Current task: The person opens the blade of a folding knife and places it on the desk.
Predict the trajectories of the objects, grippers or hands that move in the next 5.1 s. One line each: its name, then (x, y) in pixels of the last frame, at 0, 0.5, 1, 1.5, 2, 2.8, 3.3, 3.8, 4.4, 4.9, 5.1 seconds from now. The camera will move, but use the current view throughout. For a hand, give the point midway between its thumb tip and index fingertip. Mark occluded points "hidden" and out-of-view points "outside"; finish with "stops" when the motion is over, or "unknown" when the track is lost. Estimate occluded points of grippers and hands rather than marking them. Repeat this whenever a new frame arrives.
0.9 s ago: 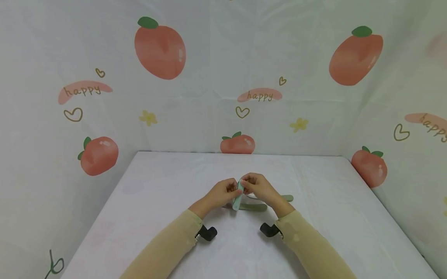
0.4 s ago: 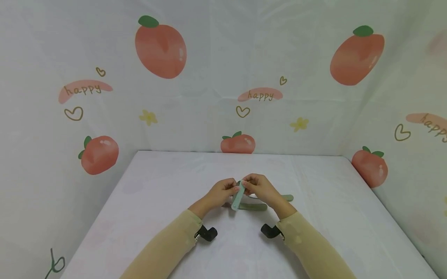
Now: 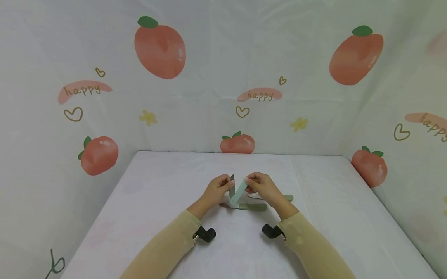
mint-green folding knife: (236, 198) (235, 191) (235, 191) (235, 199) (235, 201) (232, 177) (231, 174) (228, 181) (225, 187) (220, 192) (219, 193)
left hand: (231, 185) (223, 180) (225, 179) (223, 187) (221, 190) (213, 175) (213, 174) (211, 182) (205, 190) (199, 193) (197, 193)
right hand: (244, 181) (248, 181) (248, 180) (246, 190) (246, 191) (249, 175) (248, 173) (246, 180) (242, 188) (237, 192) (236, 193)

